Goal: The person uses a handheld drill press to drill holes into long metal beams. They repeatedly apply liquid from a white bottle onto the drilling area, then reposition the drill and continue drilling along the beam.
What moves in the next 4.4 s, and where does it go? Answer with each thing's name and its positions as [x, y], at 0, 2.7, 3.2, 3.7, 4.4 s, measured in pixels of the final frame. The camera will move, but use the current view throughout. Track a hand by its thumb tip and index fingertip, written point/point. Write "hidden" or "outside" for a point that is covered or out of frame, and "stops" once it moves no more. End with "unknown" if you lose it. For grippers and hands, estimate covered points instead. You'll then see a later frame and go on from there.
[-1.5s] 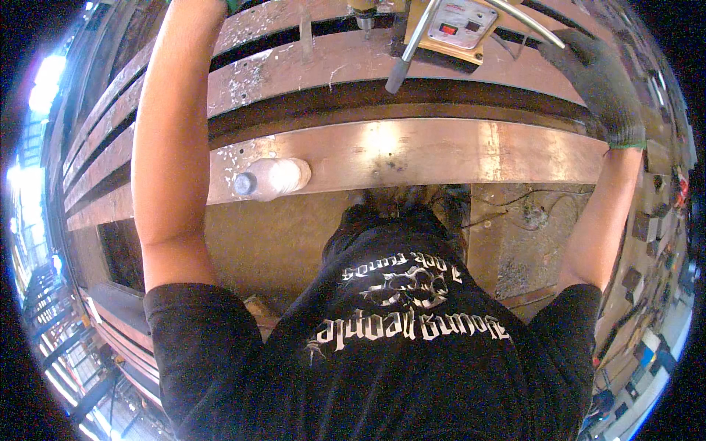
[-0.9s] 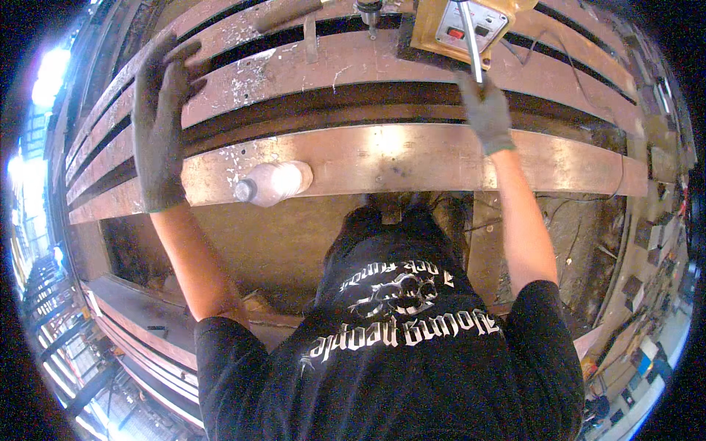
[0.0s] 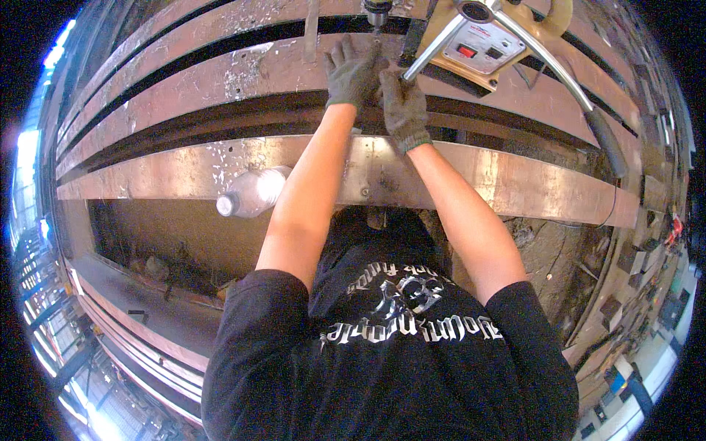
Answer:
yellow magnetic drill press with three-spoke feed handle: [474, 30] [465, 36] [466, 36] [465, 17] [469, 27]
right hand: [384, 72]/[382, 79] [558, 112]/[574, 97] [556, 111]/[571, 99] [557, 112]/[572, 108] [567, 95]/[579, 93]

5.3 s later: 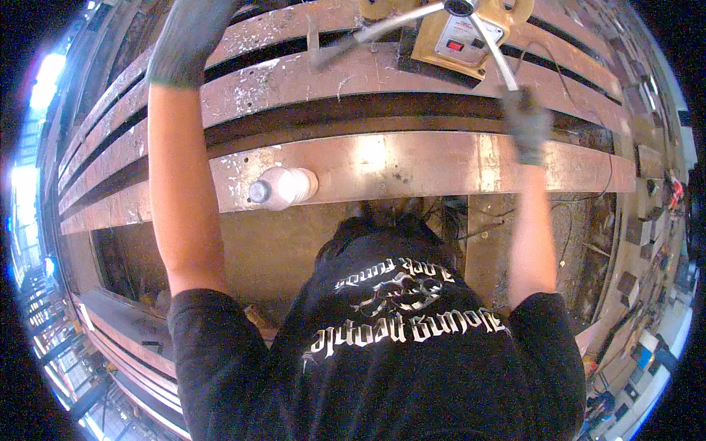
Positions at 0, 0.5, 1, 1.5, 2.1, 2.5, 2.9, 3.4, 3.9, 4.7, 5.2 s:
plastic bottle of white liquid: [284, 187] [284, 187] [298, 171] [349, 147] [383, 136] [381, 134] [380, 136] [382, 138] [380, 139] stops
yellow magnetic drill press with three-spoke feed handle: [455, 22] [459, 18] outside [378, 5] [373, 2] [368, 1] [363, 5] [364, 7] [364, 8] [369, 10] [374, 11]
left hand: outside [236, 170]/[237, 140] [323, 194]/[301, 154] [355, 154]/[352, 138] [384, 120]/[404, 130] [381, 113]/[402, 124] [378, 115]/[401, 124] [381, 118]/[402, 127] [378, 119]/[401, 129] stops
right hand: [499, 85]/[508, 89] [527, 91]/[540, 93] outside outside outside outside outside outside outside stops

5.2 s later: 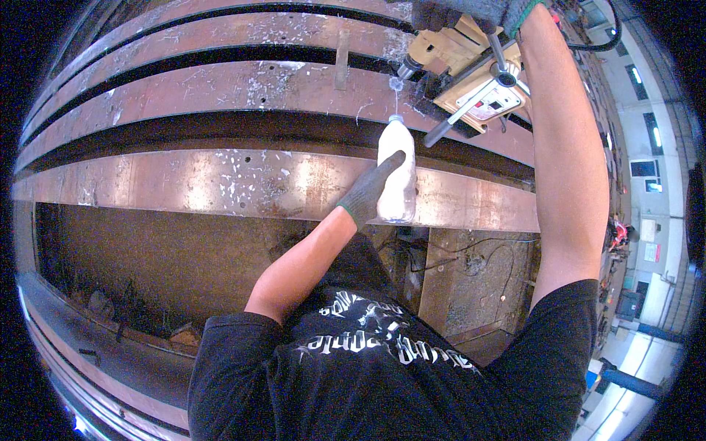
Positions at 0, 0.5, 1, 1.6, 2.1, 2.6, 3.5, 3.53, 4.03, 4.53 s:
right hand: outside outside/[406, 2] outside/[399, 2] outside/[396, 1] outside/[396, 3] outside/[396, 2] outside/[390, 2] outside/[389, 2] outside/[385, 1] outside

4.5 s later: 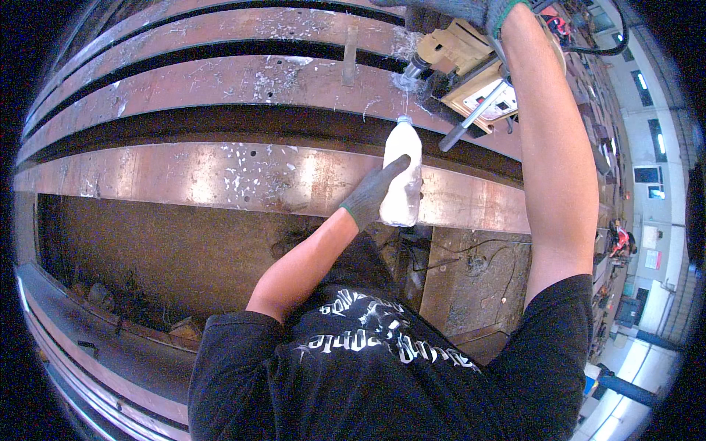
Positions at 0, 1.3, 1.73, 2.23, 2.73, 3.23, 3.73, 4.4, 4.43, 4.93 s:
plastic bottle of white liquid: [403, 173] [391, 181] [389, 177] [410, 179] [404, 177] [399, 174] [339, 168] [337, 198] stops
yellow magnetic drill press with three-spoke feed handle: [485, 72] [495, 57] [492, 52] [508, 65] [507, 61] [512, 56] [506, 54] [501, 49] [502, 49] [495, 48]
left hand: [407, 159]/[417, 172] [371, 176]/[371, 173] [374, 175]/[373, 170] [404, 169]/[403, 174] [399, 166]/[405, 178] [405, 173]/[398, 171] [362, 184]/[326, 143] [359, 197]/[318, 168] [359, 197]/[318, 168] [349, 199]/[306, 173]
right hand: outside [330, 14]/[331, 4] [341, 14]/[342, 3] [347, 11]/[369, 14] [363, 6]/[388, 14] [354, 12]/[377, 9] [365, 16]/[386, 18] [355, 23]/[372, 20] [355, 22]/[371, 20] [340, 17]/[362, 19]

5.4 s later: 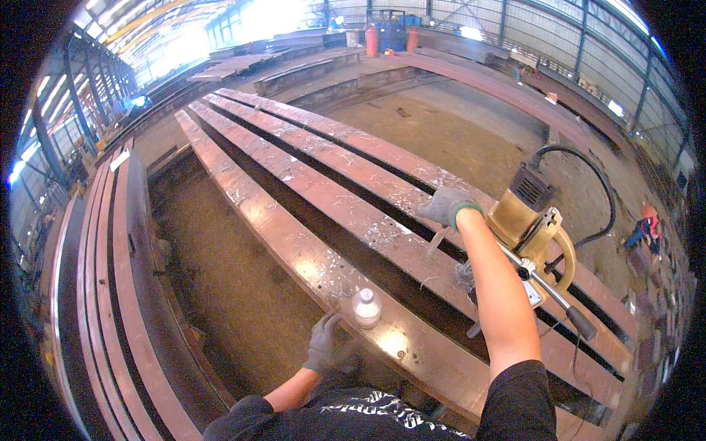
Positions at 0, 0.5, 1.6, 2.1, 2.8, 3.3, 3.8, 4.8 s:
plastic bottle of white liquid: [366, 308] [366, 308] [366, 308] [366, 308] [366, 308] [366, 308] [407, 316] [440, 327]
yellow magnetic drill press with three-spoke feed handle: [527, 245] [522, 247] [528, 246] [531, 246] [530, 248] [521, 259] stops
left hand: [355, 340]/[337, 314] [316, 369]/[309, 359] [328, 360]/[317, 356] [329, 362]/[319, 358] [328, 358]/[319, 355] [327, 251]/[322, 243] [472, 241]/[459, 222] [472, 240]/[456, 224]
right hand: [419, 212]/[434, 211] [415, 212]/[427, 209] [413, 211]/[438, 214] [413, 212]/[438, 214] [417, 207]/[439, 210] [367, 318]/[386, 285] [387, 312]/[394, 309] [422, 324]/[426, 324]

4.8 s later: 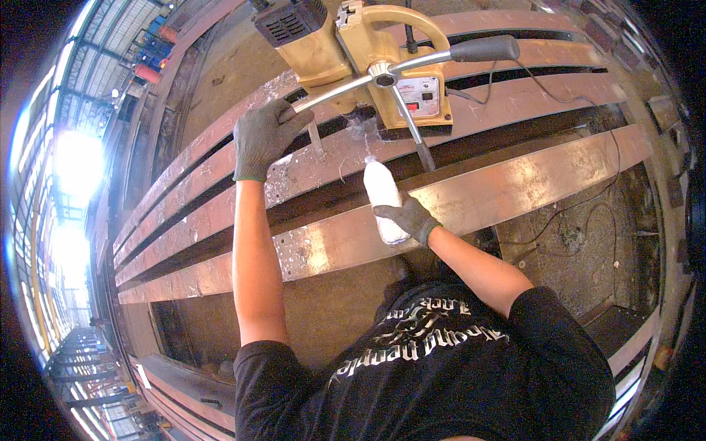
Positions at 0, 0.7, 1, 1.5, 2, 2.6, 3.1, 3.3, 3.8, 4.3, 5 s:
plastic bottle of white liquid: [384, 202] [387, 203] [387, 205] [388, 205] [388, 196] [549, 172] [557, 169] [530, 177] stops
yellow magnetic drill press with three-spoke feed handle: [373, 71] [373, 70] [373, 70] [373, 69] [364, 60] [367, 65] [373, 67] [381, 70] stops
left hand: [311, 115]/[286, 121] [312, 115]/[287, 119] [312, 116]/[288, 120] [312, 117]/[289, 119] [310, 116]/[291, 110] [298, 120]/[276, 130] [313, 116]/[289, 125] [320, 116]/[295, 126] [324, 115]/[304, 119] stops
right hand: [374, 211]/[382, 203] [378, 214]/[386, 197] [379, 217]/[388, 203] [380, 216]/[388, 202] [381, 221]/[389, 191] [513, 178]/[546, 168] [545, 186]/[554, 186] [548, 162]/[542, 157] outside/[476, 12] outside/[483, 20] [464, 1]/[477, 14]

